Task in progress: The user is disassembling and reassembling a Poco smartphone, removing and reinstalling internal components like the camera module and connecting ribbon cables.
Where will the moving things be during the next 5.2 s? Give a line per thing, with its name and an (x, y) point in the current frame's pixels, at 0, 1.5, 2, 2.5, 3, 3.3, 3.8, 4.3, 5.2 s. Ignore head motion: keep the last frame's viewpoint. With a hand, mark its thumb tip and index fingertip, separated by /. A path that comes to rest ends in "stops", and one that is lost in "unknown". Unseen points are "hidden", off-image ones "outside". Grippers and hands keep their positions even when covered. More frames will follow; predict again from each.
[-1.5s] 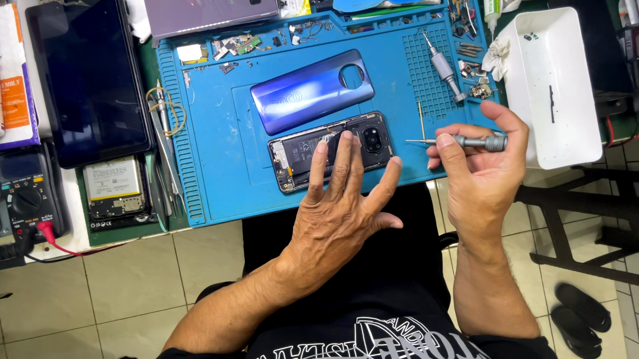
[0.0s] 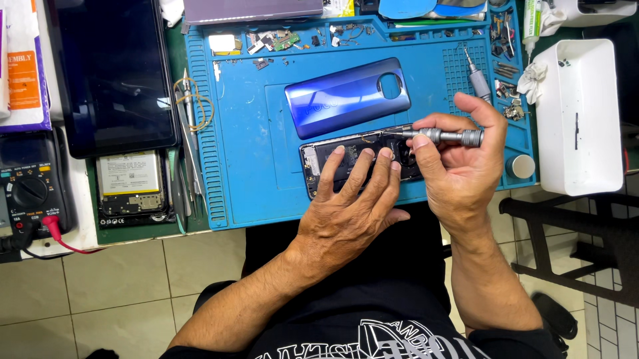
grey metal precision screwdriver: (446, 136) (412, 126) (405, 116) (409, 115) (408, 114) (407, 117) (404, 124) (453, 100) (491, 170)
right hand: (421, 134)/(458, 101) (386, 130)/(402, 97) (388, 119)/(425, 119) (387, 118)/(401, 97) (386, 120)/(395, 90) (385, 123)/(390, 86) (390, 137)/(375, 93) (420, 128)/(413, 70) (472, 157)/(502, 130)

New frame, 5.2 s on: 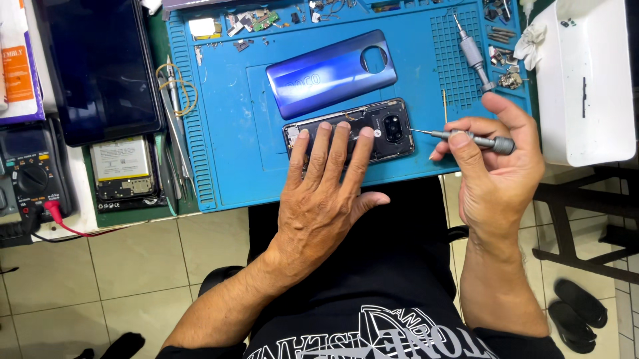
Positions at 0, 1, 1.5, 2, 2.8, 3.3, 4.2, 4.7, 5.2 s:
grey metal precision screwdriver: (477, 141) (442, 133) (391, 129) (393, 127) (395, 124) (390, 124) (453, 92) (505, 104) (496, 90)
left hand: (395, 197)/(363, 130) (385, 184)/(378, 145) stops
right hand: (456, 128)/(489, 98) (411, 131)/(443, 90) (383, 133)/(375, 102) (385, 135)/(367, 96) (390, 141)/(363, 85) (372, 137)/(365, 77) (415, 121)/(411, 57) (481, 94)/(515, 71) (471, 83)/(495, 65)

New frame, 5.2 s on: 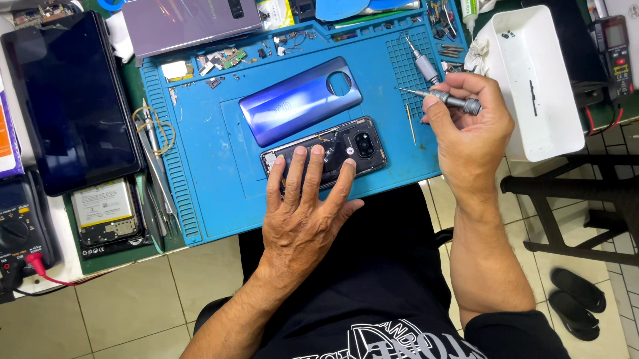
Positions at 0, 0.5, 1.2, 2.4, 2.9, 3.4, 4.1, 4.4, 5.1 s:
grey metal precision screwdriver: (451, 100) (453, 111) (406, 167) (385, 169) (368, 164) (376, 154) (369, 156) (369, 163) hidden
left hand: (366, 198)/(351, 162) (364, 197)/(350, 163) (365, 200)/(333, 159) stops
right hand: (428, 96)/(446, 78) (430, 103)/(452, 84) (382, 169)/(397, 134) (374, 174)/(366, 143) (353, 173)/(354, 127) (356, 167)/(356, 138) (357, 176)/(340, 137) (364, 179)/(338, 138) (359, 185)/(331, 139)

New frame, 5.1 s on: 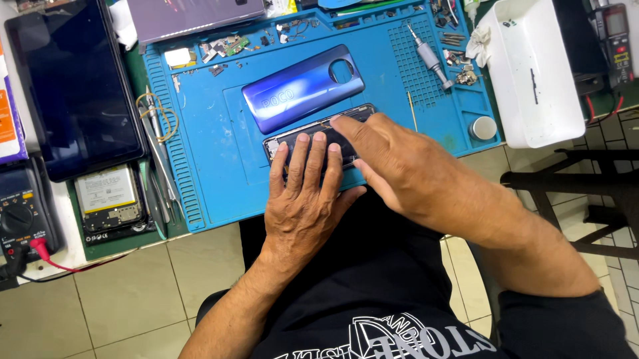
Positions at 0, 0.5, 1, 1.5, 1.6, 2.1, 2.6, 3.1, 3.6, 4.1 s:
grey metal precision screwdriver: hidden hidden (482, 101) (467, 104) (467, 103) (475, 98) (453, 134) (415, 154) (419, 148) (425, 127)
right hand: (360, 169)/(333, 121) (365, 167)/(342, 118) (455, 96)/(488, 68) (445, 95)/(470, 77) (444, 95)/(469, 77) (451, 94)/(485, 70) (424, 136)/(444, 119) (388, 159)/(406, 133) (390, 153)/(411, 130) (401, 131)/(427, 98)

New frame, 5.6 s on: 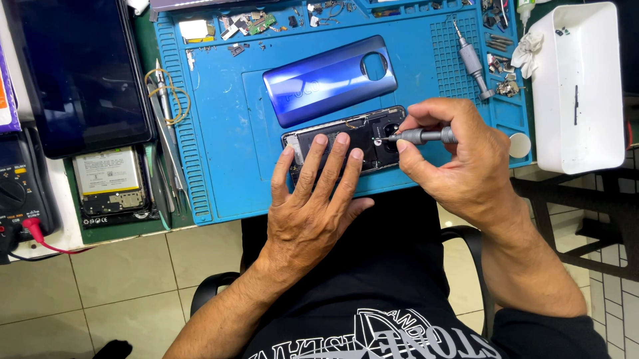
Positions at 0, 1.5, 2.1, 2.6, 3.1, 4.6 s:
left hand: (376, 194)/(361, 151) (392, 195)/(367, 143) (395, 192)/(370, 142) (393, 191)/(361, 142) stops
right hand: (399, 143)/(415, 109) (402, 141)/(418, 115) (403, 140)/(423, 115) (404, 138)/(420, 115) (382, 140)/(372, 101) (370, 125)/(380, 99)

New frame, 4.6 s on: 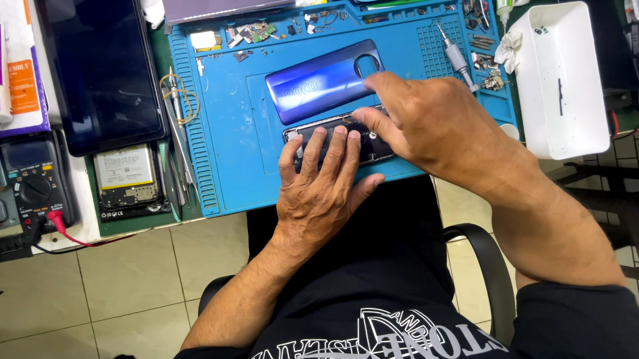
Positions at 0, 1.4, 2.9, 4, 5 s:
grey metal precision screwdriver: hidden (482, 112) (452, 108) stops
left hand: (384, 174)/(355, 136) (380, 173)/(358, 141) (287, 165)/(282, 151) (274, 180)/(290, 162) (280, 180)/(292, 164)
right hand: (362, 115)/(370, 90) (468, 102)/(482, 100) (382, 167)/(372, 106) (320, 169)/(311, 156) (317, 154)/(314, 147)

